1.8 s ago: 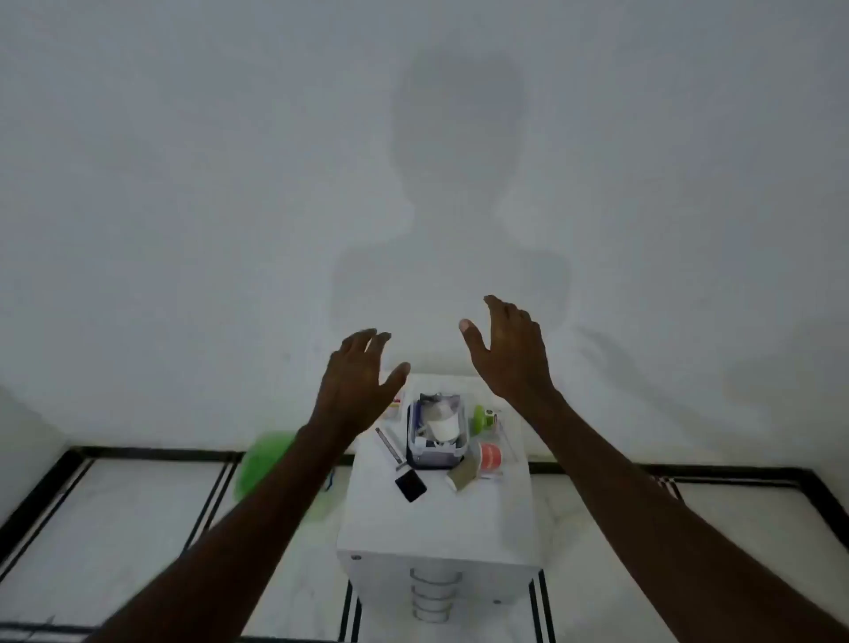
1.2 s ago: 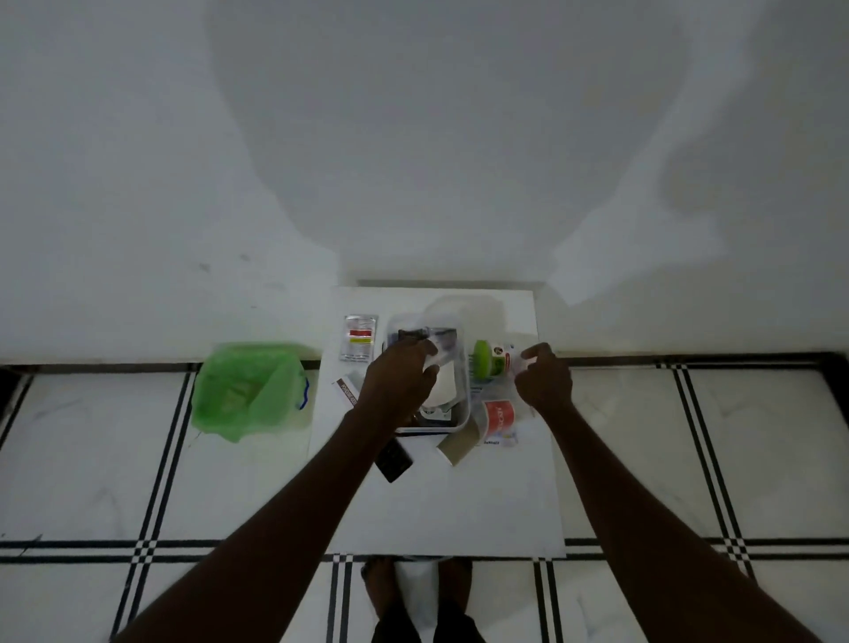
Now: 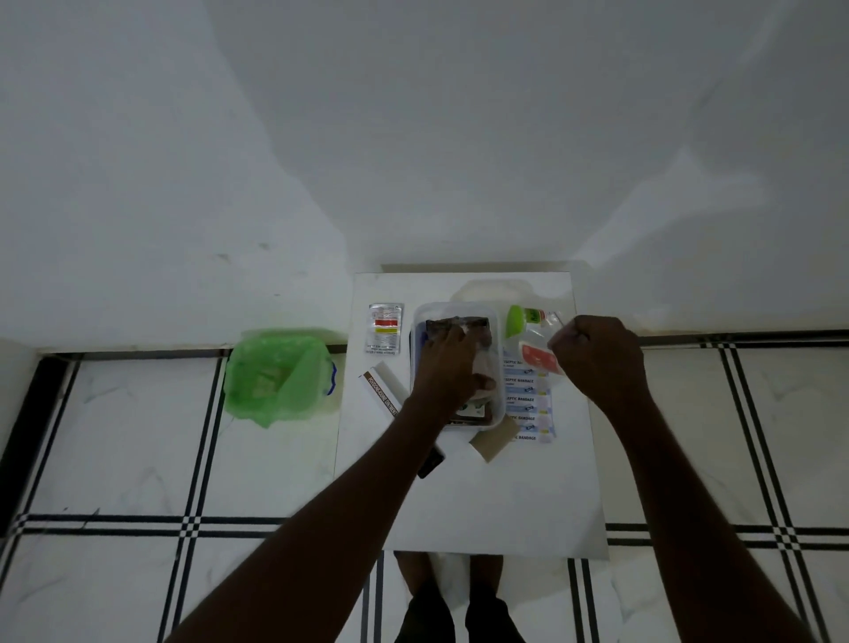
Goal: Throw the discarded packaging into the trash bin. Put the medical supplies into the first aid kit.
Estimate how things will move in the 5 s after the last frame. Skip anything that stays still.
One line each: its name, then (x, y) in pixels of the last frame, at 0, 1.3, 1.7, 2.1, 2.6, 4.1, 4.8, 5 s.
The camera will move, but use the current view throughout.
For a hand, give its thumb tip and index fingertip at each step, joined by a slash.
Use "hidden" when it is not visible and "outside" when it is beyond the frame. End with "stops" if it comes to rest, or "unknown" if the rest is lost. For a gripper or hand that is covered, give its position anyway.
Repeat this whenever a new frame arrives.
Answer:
clear plastic wrapper with red label: (541, 353) (240, 368) (233, 369) hidden hidden hidden hidden hidden
white paper wrapper: hidden (197, 419) (218, 397) hidden hidden hidden hidden hidden
beige bandage roll: (494, 439) hidden hidden hidden hidden (533, 428) (449, 371) (447, 373)
small black packet: (430, 461) hidden hidden hidden hidden (431, 464) (387, 363) (438, 317)
left hand: (495, 385)/(483, 340) (170, 404)/(168, 407) (200, 390)/(197, 392) (253, 392)/(258, 388) (198, 351)/(213, 349) (436, 477)/(422, 458) (383, 364)/(380, 354) (430, 313)/(434, 305)
right hand: (568, 333)/(559, 344) (261, 348)/(253, 346) (229, 364)/(233, 365) (265, 376)/(267, 380) (222, 337)/(217, 338) (495, 444)/(557, 423) (446, 381)/(481, 369) (459, 386)/(471, 368)

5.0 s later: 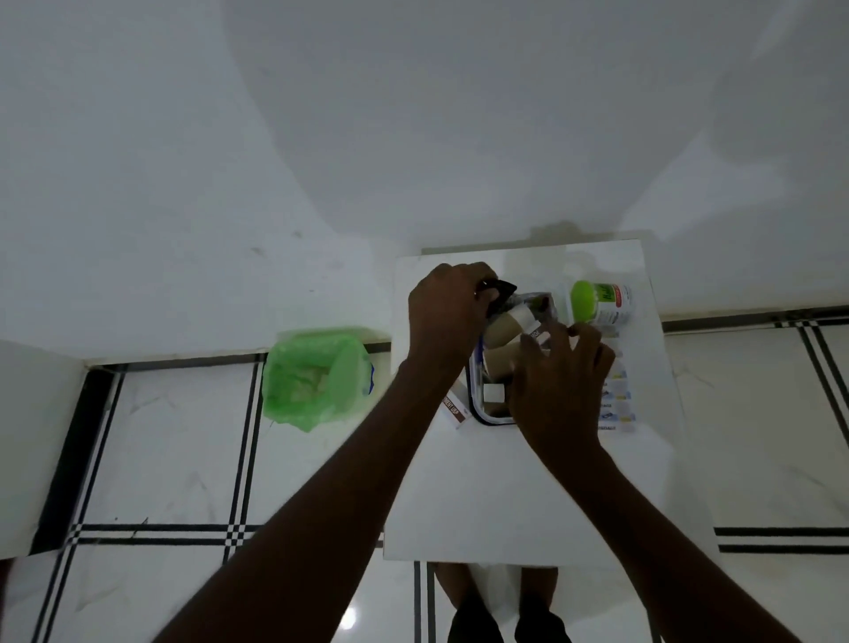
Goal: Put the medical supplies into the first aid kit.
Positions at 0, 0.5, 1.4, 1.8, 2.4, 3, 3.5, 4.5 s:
white bottle with green cap: (600, 304) (600, 304) (600, 304) (600, 299) (505, 323) (506, 321) (513, 314) (513, 314)
long white and red ointment box: (454, 408) (454, 408) (454, 408) (454, 408) (443, 396) (425, 357) (519, 326) (557, 329)
left hand: (490, 285)/(493, 278) (489, 320)/(486, 320) (508, 286)/(507, 285) (497, 303)/(506, 297) (425, 356)/(427, 345) (430, 350)/(400, 330) (518, 323)/(496, 286) (487, 353)/(490, 322)
right hand: (525, 371)/(537, 350) (522, 371)/(533, 348) (590, 332)/(587, 289) (598, 321)/(603, 279) (507, 346)/(502, 304) (516, 321)/(520, 310) (522, 291)/(526, 299) (557, 360)/(567, 299)

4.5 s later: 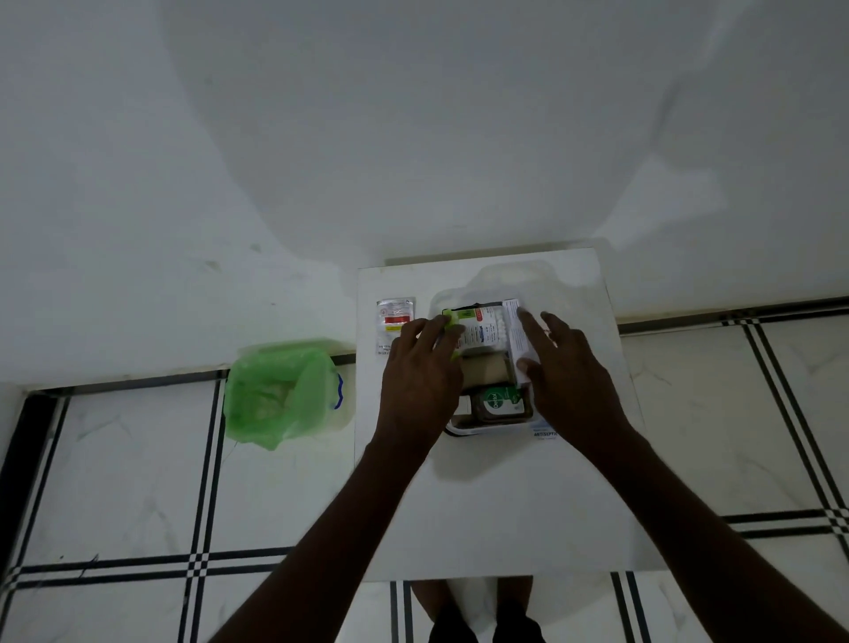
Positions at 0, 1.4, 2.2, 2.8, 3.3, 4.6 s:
silver medicine strip with red and yellow stripes: (395, 323) (393, 335) (491, 348) (490, 390) (490, 390) hidden
sheet of blue and white adhesive bandages: (544, 423) (544, 423) (557, 374) (561, 385) (596, 328) (441, 363)
clear plastic first aid box: (484, 362) (484, 362) (484, 362) (484, 362) (484, 362) (445, 361)
left hand: (451, 364)/(453, 333) (399, 350)/(374, 334) (472, 347)/(469, 337) (459, 353)/(466, 346) (463, 339)/(473, 333) (395, 360)/(401, 346)
right hand: (519, 368)/(527, 308) (431, 303)/(435, 283) (549, 391)/(583, 375) (531, 398)/(596, 380) (585, 310)/(591, 304) (522, 374)/(522, 379)

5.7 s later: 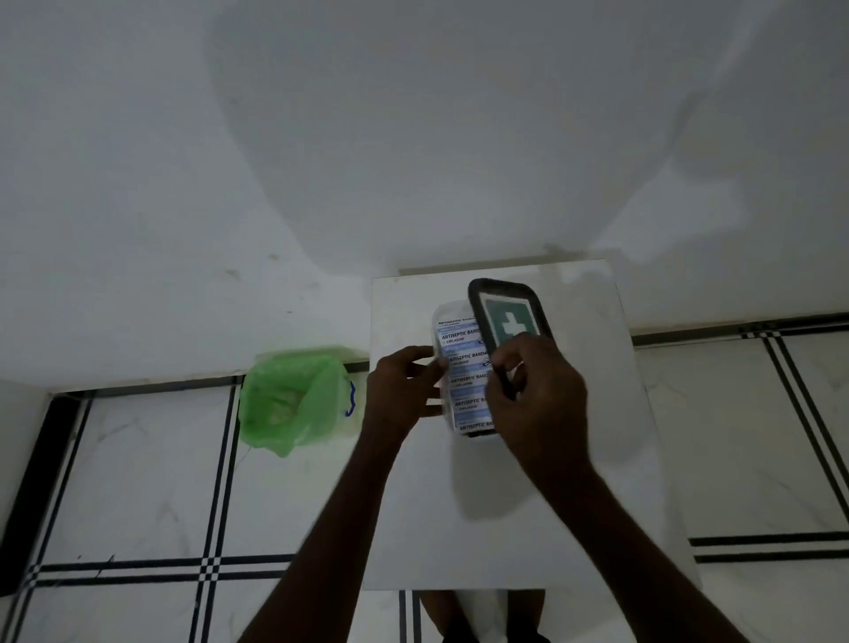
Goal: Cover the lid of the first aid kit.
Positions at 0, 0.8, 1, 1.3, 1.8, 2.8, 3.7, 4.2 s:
black lid with first aid label: (513, 334) (494, 369) stops
left hand: (444, 362)/(440, 356) (449, 348)/(433, 331) (447, 340)/(435, 340) (443, 352)/(434, 381) (459, 421)/(450, 433) (455, 420)/(448, 426) (454, 303)/(445, 317) (447, 342)/(446, 340)
right hand: (490, 369)/(503, 366) (539, 360)/(539, 358) (538, 355)/(545, 357) (536, 361)/(537, 392) (531, 367)/(541, 395) (522, 410)/(534, 416) (515, 293)/(521, 318) (523, 336)/(521, 347)

